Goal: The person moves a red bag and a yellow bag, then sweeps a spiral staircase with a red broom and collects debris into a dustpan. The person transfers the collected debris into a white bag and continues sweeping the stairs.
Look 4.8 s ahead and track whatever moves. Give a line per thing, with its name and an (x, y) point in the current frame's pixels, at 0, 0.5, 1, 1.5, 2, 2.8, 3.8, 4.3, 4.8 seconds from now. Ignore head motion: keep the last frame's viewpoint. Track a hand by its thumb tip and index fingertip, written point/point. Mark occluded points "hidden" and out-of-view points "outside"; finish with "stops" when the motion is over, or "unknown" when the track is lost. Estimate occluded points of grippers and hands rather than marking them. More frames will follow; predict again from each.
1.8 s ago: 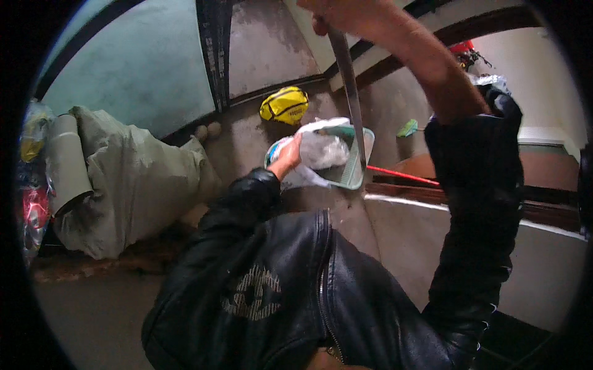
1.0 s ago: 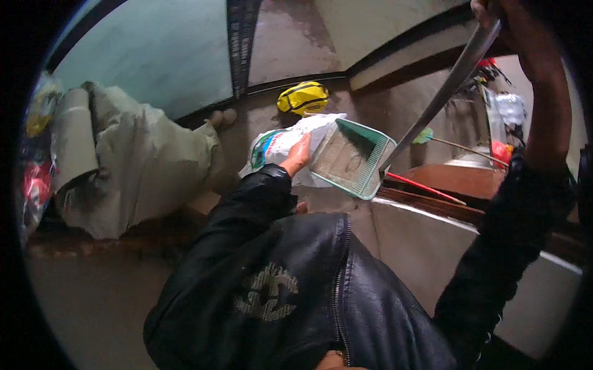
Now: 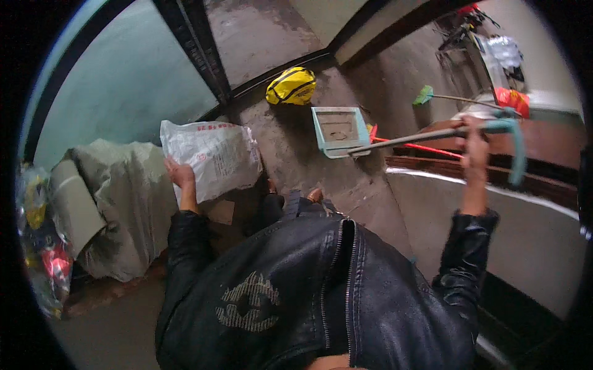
green long-handled dustpan: (343, 134) (350, 135) (349, 120) (356, 125) (373, 123) (343, 140) (393, 179) (409, 199) (404, 213)
red broom with yellow bristles: (412, 146) (412, 146) (417, 143) (413, 144) (401, 115) (386, 193) (393, 218) (383, 261) (367, 261)
tangled piece of pale string: hidden (353, 128) (353, 128) (353, 128) (358, 139) (366, 158) (401, 189) (391, 226) hidden
left hand: (179, 164)/(168, 155) (344, 135)/(351, 146) (328, 133)/(329, 138) (330, 133)/(334, 133) (344, 134)/(347, 134) (311, 126)/(319, 144) (374, 171)/(369, 167) (383, 178)/(383, 172) (390, 184)/(388, 178)
right hand: (467, 118)/(462, 115) (347, 160)/(350, 145) (458, 152)/(459, 150) (452, 150)/(453, 146) (444, 133)/(441, 126) (414, 231)/(414, 220) (396, 253)/(397, 248) (376, 303)/(380, 298) (359, 296)/(364, 294)

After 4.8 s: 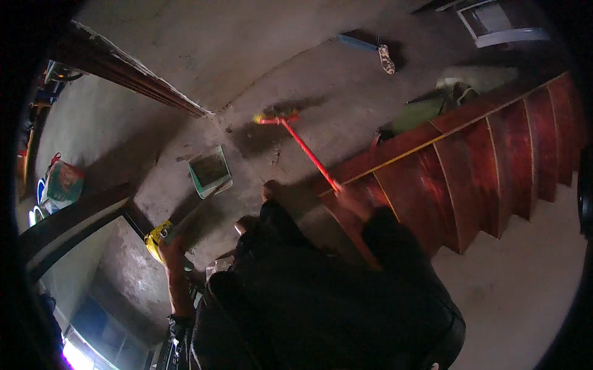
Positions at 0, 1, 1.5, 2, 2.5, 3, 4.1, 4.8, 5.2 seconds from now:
green long-handled dustpan: (210, 174) (192, 201) (195, 206) (205, 209) (227, 205) (230, 210) (217, 224) (212, 233) (201, 244)
red broom with yellow bristles: (306, 150) (264, 182) (282, 175) (259, 168) (303, 169) (278, 191) (268, 197) (248, 227) (246, 217)
tangled piece of pale string: hidden hidden hidden hidden (259, 175) (248, 182) (219, 195) hidden hidden
left hand: (178, 234)/(174, 232) (177, 248)/(171, 235) (179, 256)/(174, 240) (191, 259)/(185, 240) (220, 246)/(212, 230) (236, 237)/(228, 222) (223, 251)/(217, 235) (214, 259)/(209, 243) (202, 266)/(198, 252)
right hand: (336, 188)/(335, 178) (290, 232)/(287, 230) (310, 208)/(308, 200) (304, 188)/(297, 179) (347, 208)/(344, 197) (290, 225)/(290, 222) (311, 249)/(309, 236) (290, 265)/(285, 258) (266, 250)/(266, 247)

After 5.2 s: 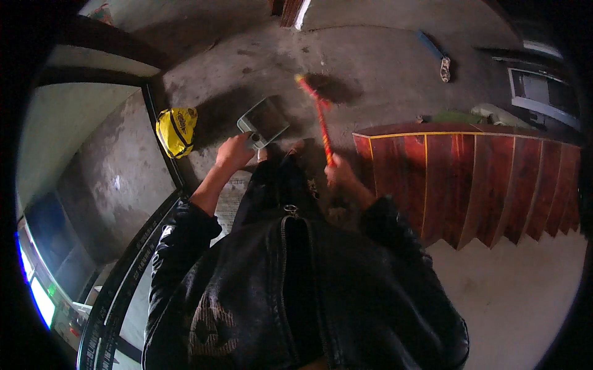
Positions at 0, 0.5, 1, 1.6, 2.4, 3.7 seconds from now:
green long-handled dustpan: (263, 124) (249, 131) (205, 137) (221, 125) (233, 110) (230, 100)
red broom with yellow bristles: (322, 120) (308, 104) (296, 117) (341, 86) (345, 83) (422, 69)
tangled piece of pale string: hidden (271, 88) (250, 107) (277, 68) (286, 56) (286, 56)
left hand: (252, 150)/(251, 133) (227, 165)/(223, 147) (202, 176)/(194, 156) (205, 156)/(195, 148) (212, 118)/(199, 116) (217, 108)/(206, 101)
right hand: (327, 163)/(327, 160) (335, 151)/(331, 140) (347, 155)/(340, 147) (402, 104)/(396, 98) (399, 104)/(393, 99) (450, 107)/(446, 99)

